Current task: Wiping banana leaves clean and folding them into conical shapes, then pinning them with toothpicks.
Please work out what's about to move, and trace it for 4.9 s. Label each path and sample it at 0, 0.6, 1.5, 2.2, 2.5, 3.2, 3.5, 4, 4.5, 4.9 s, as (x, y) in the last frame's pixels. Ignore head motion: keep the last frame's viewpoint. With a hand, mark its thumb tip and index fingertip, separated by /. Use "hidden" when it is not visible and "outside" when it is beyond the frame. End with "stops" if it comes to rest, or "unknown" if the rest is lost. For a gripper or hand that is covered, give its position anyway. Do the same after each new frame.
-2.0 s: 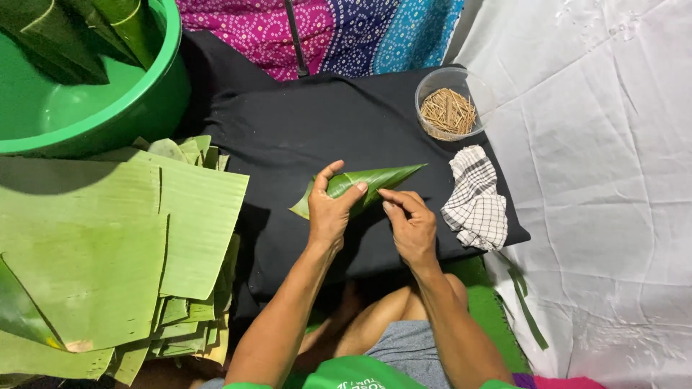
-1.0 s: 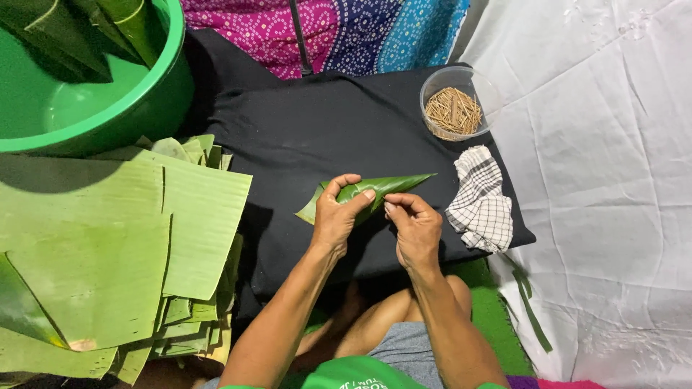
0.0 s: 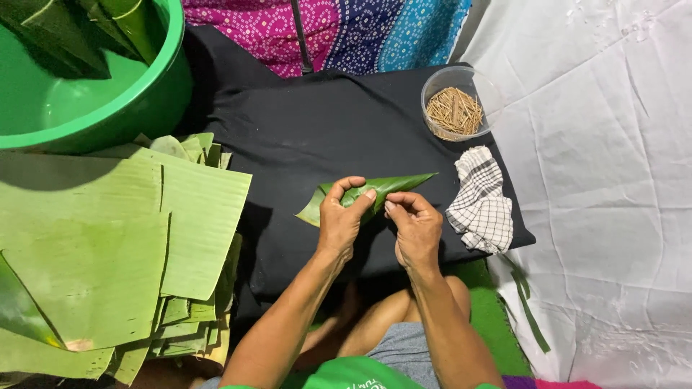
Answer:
banana leaf cone: (369, 191) (367, 189) (368, 193) (361, 193) (353, 193) (352, 171) (343, 177) (348, 186) (367, 174) (358, 186)
left hand: (371, 193)/(358, 179) (368, 186)/(347, 170) (368, 194)/(353, 182) (367, 193)/(348, 176) (364, 195)/(344, 173) (338, 174)/(292, 148) (354, 190)/(341, 176) (343, 208)/(319, 156) (314, 177)/(296, 161) (343, 210)/(316, 170)
right hand: (385, 203)/(391, 195) (388, 206)/(389, 195) (384, 206)/(387, 198) (382, 207)/(382, 205) (378, 211)/(380, 208) (378, 213)/(376, 201) (368, 220)/(370, 209) (384, 222)/(380, 213) (385, 225)/(393, 209) (377, 220)/(373, 209)

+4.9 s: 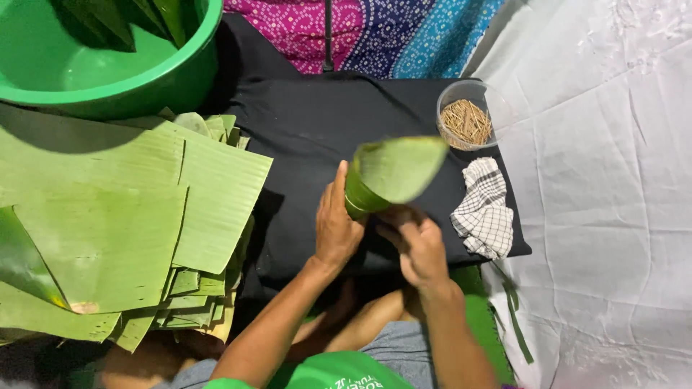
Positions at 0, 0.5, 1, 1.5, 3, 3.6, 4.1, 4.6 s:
banana leaf cone: (381, 182) (382, 204) (378, 217) (375, 220) (365, 200) (358, 195) (352, 187) (349, 182)
left hand: (363, 204)/(342, 162) (349, 194)/(361, 176) (344, 219)/(366, 185) (339, 235)/(364, 190) (362, 245)/(359, 208) (343, 216)/(356, 206) (338, 211)/(344, 193) (339, 199)/(331, 178)
right hand: (396, 217)/(392, 206) (372, 218)/(377, 206) (392, 209)/(405, 168) (396, 211)/(389, 196) (393, 179)/(389, 182) (382, 173)/(384, 176) (374, 172)/(390, 148) (363, 198)/(385, 157)

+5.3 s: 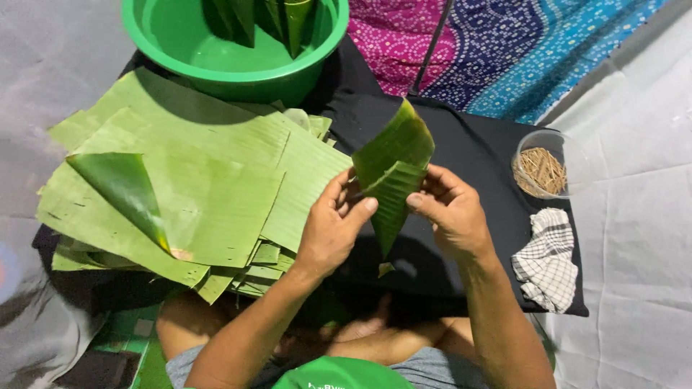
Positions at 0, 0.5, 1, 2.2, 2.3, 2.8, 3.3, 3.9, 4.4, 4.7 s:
banana leaf cone: (393, 173) (344, 54) outside outside outside outside outside outside stops
left hand: (381, 202)/(364, 166) (326, 91)/(311, 71) (333, 24)/outside (297, 17)/outside (301, 19)/outside (308, 23)/(299, 0) (303, 14)/outside (293, 104)/(287, 62) (281, 197)/(275, 158) (269, 205)/(259, 178)
right hand: (405, 199)/(413, 164) (353, 89)/(370, 59) (329, 17)/outside (324, 10)/(332, 6) (325, 8)/(336, 8) (330, 6)/outside (349, 41)/(347, 26) (380, 169)/(381, 157) (381, 215)/(383, 205) (373, 220)/(369, 213)

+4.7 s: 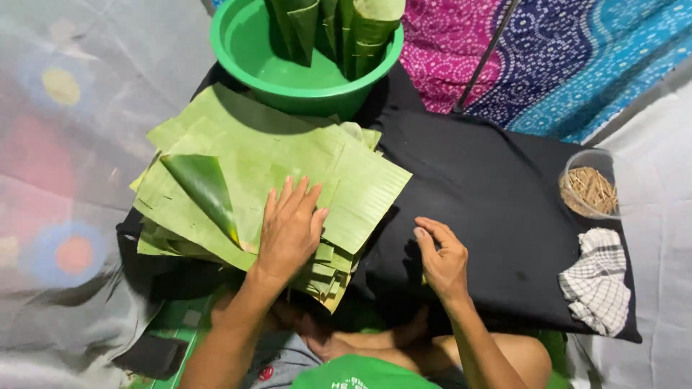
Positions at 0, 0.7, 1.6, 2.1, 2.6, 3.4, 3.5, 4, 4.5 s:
rectangular banana leaf sheet: (254, 205) (254, 205) (261, 202) (384, 191) (454, 236) (464, 234) stops
left hand: (326, 211)/(317, 186) (278, 209)/(261, 183) (193, 193)/(151, 153) (313, 200)/(290, 162) (393, 256)/(401, 219) (406, 241)/(397, 205) (405, 240)/(401, 206) (446, 266)/(443, 241) (449, 261)/(442, 236)
right hand: (419, 230)/(415, 223) (373, 203)/(373, 189) (337, 180)/(340, 164) (477, 201)/(482, 188) (522, 232)/(524, 222) (516, 249)/(527, 240) (517, 252)/(528, 240) stops

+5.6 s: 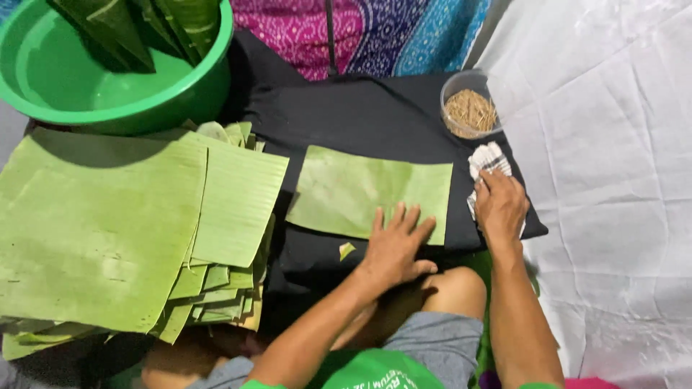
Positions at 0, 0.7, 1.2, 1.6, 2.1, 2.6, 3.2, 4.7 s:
rectangular banana leaf sheet: (370, 197) (373, 201) (386, 196) (375, 195) (378, 195) (382, 196) (384, 196) (371, 172)
white checkered cloth: (492, 178) (383, 191) (341, 178) (417, 174) (383, 183) (406, 181) (478, 186) (510, 189)
left hand: (432, 271)/(433, 218) (352, 219)/(335, 195) (329, 215)/(319, 183) (331, 202)/(319, 182) (333, 202)/(320, 180) (339, 206)/(326, 183) (421, 245)/(410, 205) (448, 219)/(448, 175)
right hand: (477, 183)/(480, 173) (389, 180)/(388, 166) (333, 187)/(336, 168) (406, 178)/(413, 161) (389, 171)/(388, 170) (390, 192)/(408, 167) (489, 177)/(483, 171) (531, 185)/(521, 184)

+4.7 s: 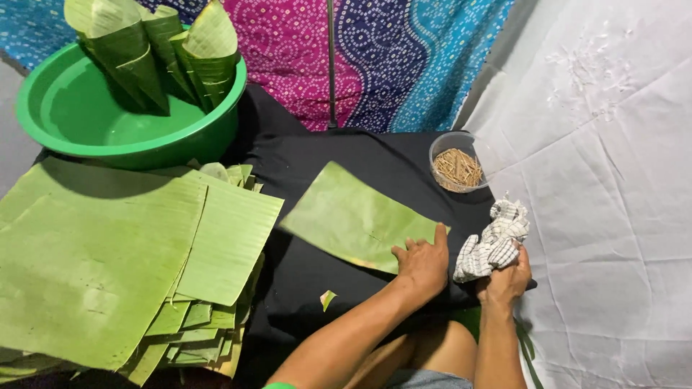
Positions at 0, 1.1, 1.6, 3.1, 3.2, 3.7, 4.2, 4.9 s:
rectangular banana leaf sheet: (362, 219) (384, 252) (385, 254) (364, 241) (369, 241) (365, 239) (367, 238) (360, 235)
white checkered cloth: (494, 242) (398, 224) (461, 234) (414, 226) (367, 236) (427, 223) (351, 243) (434, 228)
left hand: (436, 268)/(436, 225) (339, 313)/(350, 297) (336, 304)/(349, 288) (302, 237)/(295, 225) (301, 238)/(295, 226) (300, 237)/(292, 224) (305, 235)/(288, 224) (305, 239)/(291, 225)
right hand: (514, 239)/(505, 237) (373, 234)/(377, 208) (473, 219)/(470, 203) (423, 211)/(415, 199) (372, 222)/(366, 210) (398, 235)/(410, 212) (350, 227)/(349, 214) (437, 220)/(432, 210)

